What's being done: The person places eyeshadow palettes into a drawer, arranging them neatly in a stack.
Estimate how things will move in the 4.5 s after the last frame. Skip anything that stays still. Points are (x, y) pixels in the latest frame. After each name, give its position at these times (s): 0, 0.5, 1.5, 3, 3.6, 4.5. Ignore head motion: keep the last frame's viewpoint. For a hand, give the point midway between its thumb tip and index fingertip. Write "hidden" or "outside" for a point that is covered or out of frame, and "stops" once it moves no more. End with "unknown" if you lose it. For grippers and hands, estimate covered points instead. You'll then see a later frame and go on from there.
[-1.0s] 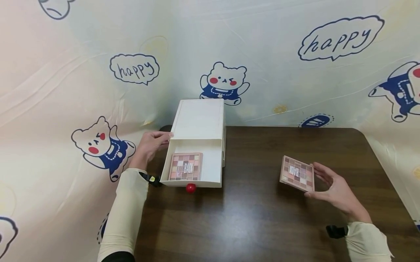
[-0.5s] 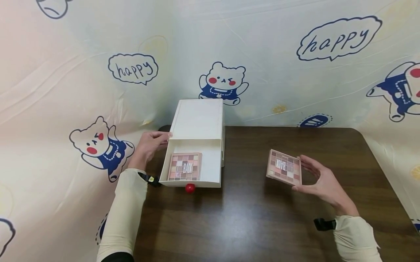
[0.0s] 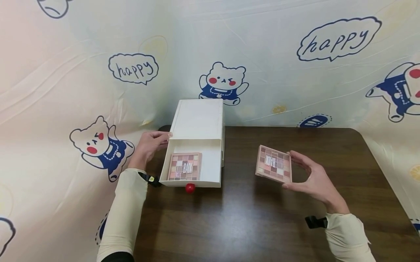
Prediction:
pink eyeshadow palette: (274, 164) (262, 161) (232, 154) (184, 157) (178, 160) (181, 166)
right hand: (281, 169) (268, 165) (237, 157) (188, 157) (179, 159) (179, 159)

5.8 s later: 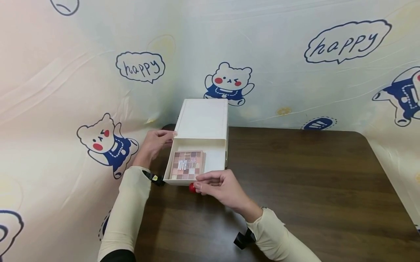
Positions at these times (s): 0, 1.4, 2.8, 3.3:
pink eyeshadow palette: (186, 165) (186, 165) (188, 148) hidden
white drawer with red knob: (196, 165) (195, 165) (197, 153) (199, 146)
right hand: (190, 185) (189, 190) (189, 167) (192, 152)

